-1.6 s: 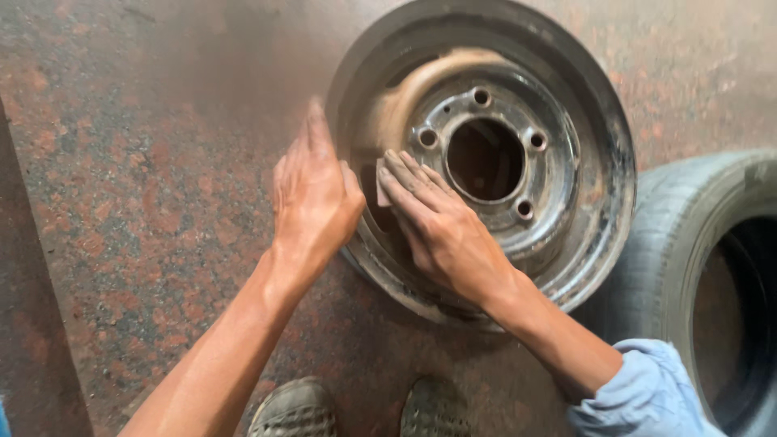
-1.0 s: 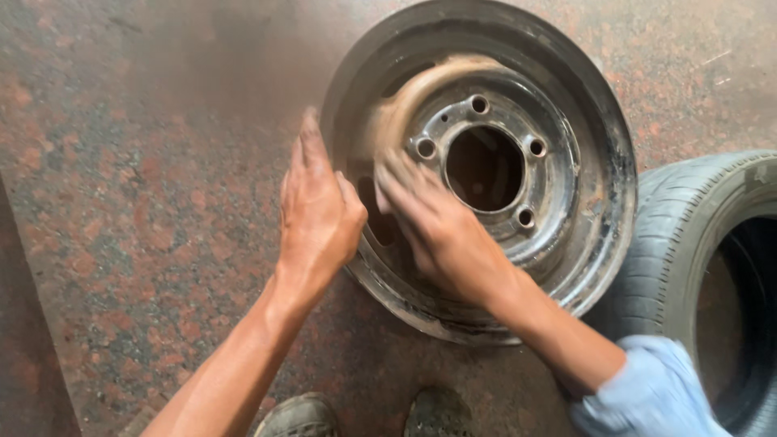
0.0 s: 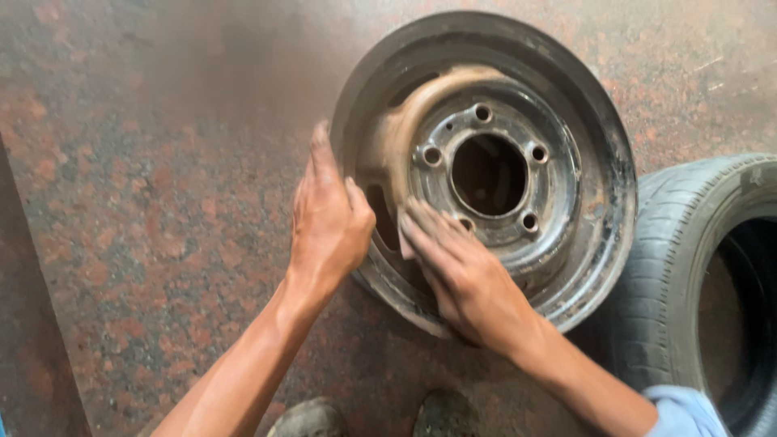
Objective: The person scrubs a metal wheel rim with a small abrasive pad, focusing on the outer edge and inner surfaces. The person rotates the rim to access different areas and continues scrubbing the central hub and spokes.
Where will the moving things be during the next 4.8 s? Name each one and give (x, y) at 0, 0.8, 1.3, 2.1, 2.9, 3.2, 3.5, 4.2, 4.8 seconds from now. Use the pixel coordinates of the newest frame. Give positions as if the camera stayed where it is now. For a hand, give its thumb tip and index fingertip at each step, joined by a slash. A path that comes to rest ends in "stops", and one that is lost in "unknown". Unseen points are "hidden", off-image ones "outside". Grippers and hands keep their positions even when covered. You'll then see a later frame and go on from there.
rusty metal wheel rim: (484, 174) (477, 173) (475, 172) (479, 169) (465, 176) stops
small abrasive pad: (409, 233) (400, 202) (407, 219) (392, 175) (388, 207) (374, 197) (367, 188) (367, 171) (381, 217)
right hand: (419, 251)/(399, 204) (391, 230)/(395, 207) (386, 204)/(407, 205) (380, 181)/(401, 165) (375, 199)/(395, 189) (375, 203)/(386, 185) (375, 205)/(381, 190) (376, 194)/(376, 174) (375, 222)/(380, 196)

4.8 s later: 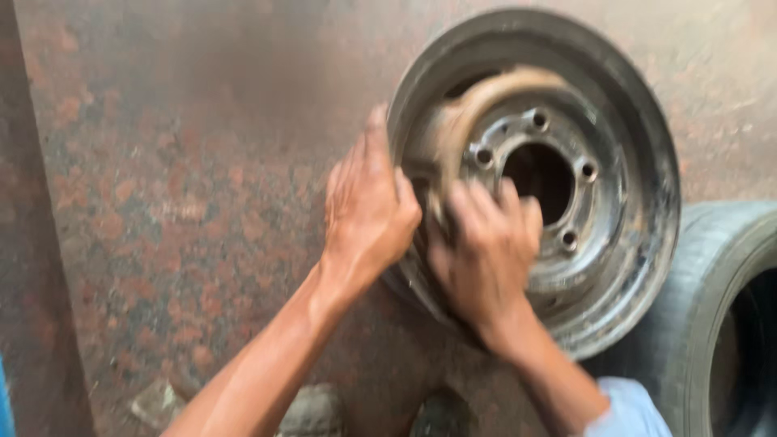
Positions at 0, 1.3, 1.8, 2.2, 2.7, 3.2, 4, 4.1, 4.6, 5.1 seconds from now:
rusty metal wheel rim: (534, 183) (516, 191) (519, 196) (525, 199) (529, 196) (529, 202) (521, 199) (522, 203) (520, 202) (516, 212)
small abrasive pad: (438, 210) (432, 237) (415, 207) (433, 221) (423, 205) (431, 248) (423, 208) (429, 229) (427, 216) (429, 249)
left hand: (397, 171)/(371, 100) (386, 149)/(363, 99) (388, 150)/(367, 103) (395, 151)/(371, 102) (397, 150)/(373, 103) (400, 146)/(373, 96) (393, 158)/(368, 115) (396, 155)/(369, 110) (389, 155)/(362, 109) (388, 160)/(362, 115)
right hand: (430, 215)/(443, 189) (470, 231)/(422, 234) (464, 216)/(420, 211) (472, 226)/(428, 215) (476, 220)/(437, 204) (472, 240)/(428, 230) (467, 228)/(428, 206) (466, 243)/(427, 218) (472, 222)/(423, 201) (468, 259)/(425, 227)

